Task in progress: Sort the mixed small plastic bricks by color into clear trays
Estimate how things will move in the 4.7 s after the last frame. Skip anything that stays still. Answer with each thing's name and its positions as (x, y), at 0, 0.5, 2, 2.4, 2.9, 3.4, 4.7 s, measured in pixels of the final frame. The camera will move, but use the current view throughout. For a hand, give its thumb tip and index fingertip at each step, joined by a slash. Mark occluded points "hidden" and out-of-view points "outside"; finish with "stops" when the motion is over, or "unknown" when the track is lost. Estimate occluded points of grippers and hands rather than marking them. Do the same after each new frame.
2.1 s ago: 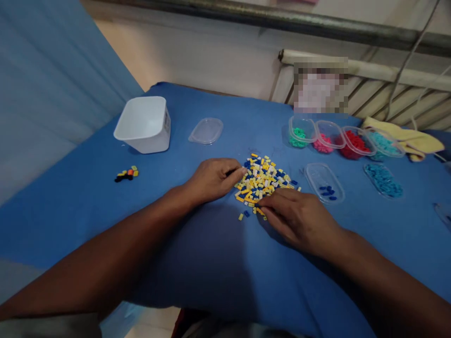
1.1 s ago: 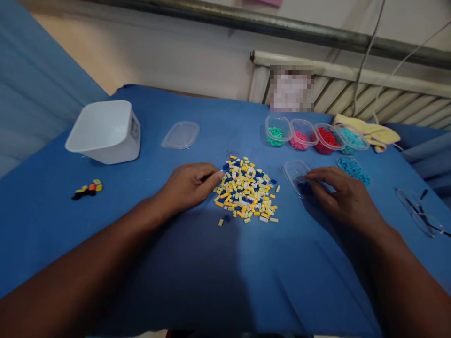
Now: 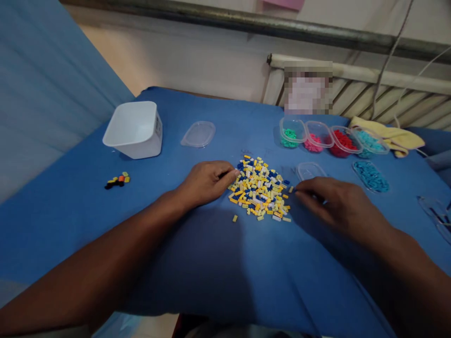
dark blue brick: (294, 192) (314, 182) hidden hidden hidden hidden hidden
right hand: (300, 197)/(294, 195) (319, 182)/(314, 181) (325, 177)/(319, 171) (279, 198)/(270, 194) (278, 206)/(270, 201) (286, 202)/(281, 200) (291, 221)/(282, 220)

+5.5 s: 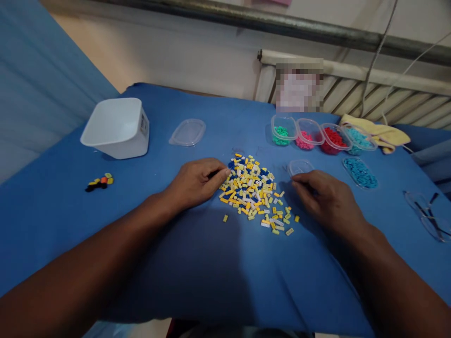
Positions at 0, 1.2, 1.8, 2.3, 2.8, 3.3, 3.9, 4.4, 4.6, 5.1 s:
dark blue brick: hidden hidden hidden (252, 212) (257, 211) (313, 174) hidden hidden hidden hidden
dark blue brick: hidden hidden hidden hidden hidden hidden hidden hidden (261, 209) (281, 193)
left hand: (229, 173)/(227, 178) (238, 195)/(241, 194) (234, 198)/(241, 199) (234, 205)/(241, 207) (256, 214)/(251, 215) (243, 214)/(246, 219) (239, 208)/(236, 214) (249, 207)/(254, 205) (261, 211)/(261, 208) (242, 190)/(244, 190)
right hand: (294, 186)/(288, 182) (316, 179)/(312, 176) (278, 204)/(269, 198) (260, 224)/(250, 221) (260, 217)/(254, 211) (318, 176)/(318, 171) (322, 171)/(320, 169) (276, 211)/(273, 208) (264, 223)/(264, 219) (285, 200)/(280, 197)

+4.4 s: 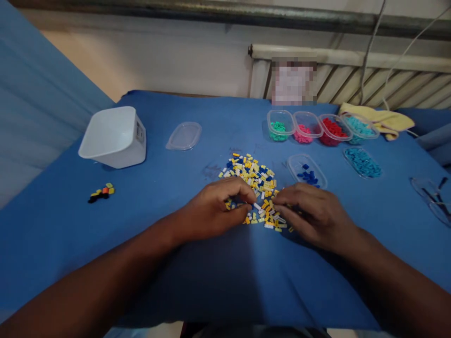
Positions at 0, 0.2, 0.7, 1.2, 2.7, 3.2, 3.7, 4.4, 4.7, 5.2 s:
dark blue brick: hidden (261, 208) (281, 190) (305, 166) hidden hidden hidden hidden hidden hidden
left hand: (250, 206)/(254, 205) (261, 210)/(262, 207) (242, 189)/(244, 190) (247, 196)/(243, 198) (251, 205)/(259, 203) (220, 196)/(223, 201) (216, 204)/(212, 206) (213, 212)/(216, 213) (216, 216)/(219, 220) (264, 228)/(258, 227)
right hand: (277, 209)/(273, 207) (265, 222)/(265, 218) (285, 197)/(280, 194) (310, 173)/(307, 168) (282, 201)/(279, 199) (313, 173)/(309, 171) (310, 176)/(308, 172) (306, 182)/(300, 179) (290, 200)/(284, 197) (272, 228)/(268, 223)

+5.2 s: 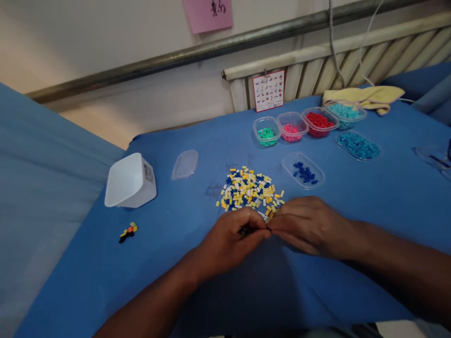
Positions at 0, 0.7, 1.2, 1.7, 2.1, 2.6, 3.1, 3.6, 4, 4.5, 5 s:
dark blue brick: (268, 228) (301, 167) hidden hidden hidden hidden hidden hidden hidden hidden hidden
left hand: (269, 235)/(265, 235) (227, 213)/(235, 209) (229, 215)/(230, 206) (232, 215)/(233, 215) (233, 217)/(236, 215) (229, 215)/(237, 214) (255, 226)/(256, 221) (270, 221)/(259, 217) (271, 221)/(267, 218) (228, 189)/(229, 187) (229, 194)/(234, 192)
right hand: (276, 234)/(271, 230) (309, 171)/(305, 168) (305, 176)/(301, 174) (301, 184)/(297, 180) (298, 189)/(294, 186) (285, 211)/(280, 212) (273, 225)/(267, 219) (270, 226)/(262, 222) (269, 228)/(268, 224) (298, 167)/(294, 163) (309, 165)/(306, 159)

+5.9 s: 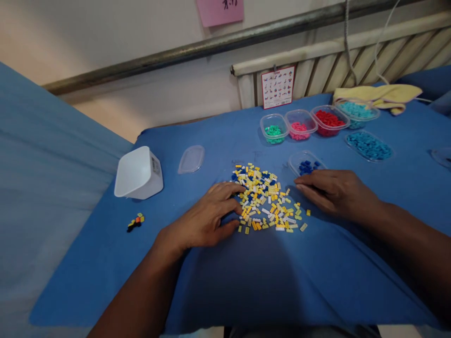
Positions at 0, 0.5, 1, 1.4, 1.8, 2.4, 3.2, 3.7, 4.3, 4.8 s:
left hand: (237, 223)/(243, 220) (242, 216)/(237, 218) (278, 231)/(266, 224) (231, 190)/(233, 189) (226, 200)/(232, 201) (229, 204)/(231, 205) (270, 233)/(273, 226) (214, 181)/(219, 179) (233, 197)/(239, 187) (232, 198)/(241, 187)
right hand: (300, 189)/(293, 187) (292, 204)/(285, 201) (277, 226)/(270, 222) (303, 185)/(298, 180) (318, 171)/(313, 163) (316, 176)/(306, 174) (276, 235)/(276, 236) (315, 171)/(308, 167) (316, 175)/(307, 174) (315, 177)/(307, 175)

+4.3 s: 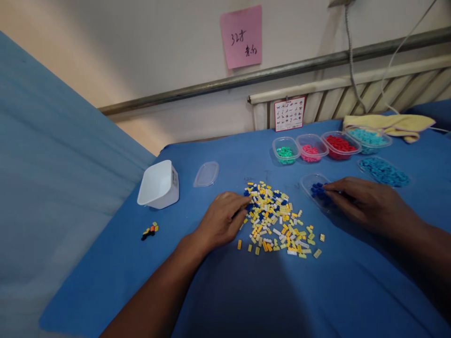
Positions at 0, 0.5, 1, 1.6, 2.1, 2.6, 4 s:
left hand: (246, 212)/(252, 203) (245, 214)/(254, 203) (249, 216)/(257, 210) (248, 221)/(258, 216) (237, 209)/(244, 207) (249, 218)/(254, 216) (296, 250)/(292, 246)
right hand: (332, 196)/(322, 195) (330, 198)/(322, 196) (325, 204)/(316, 201) (322, 212)/(314, 207) (322, 213)/(314, 210) (316, 223)/(307, 219) (299, 247)/(291, 248)

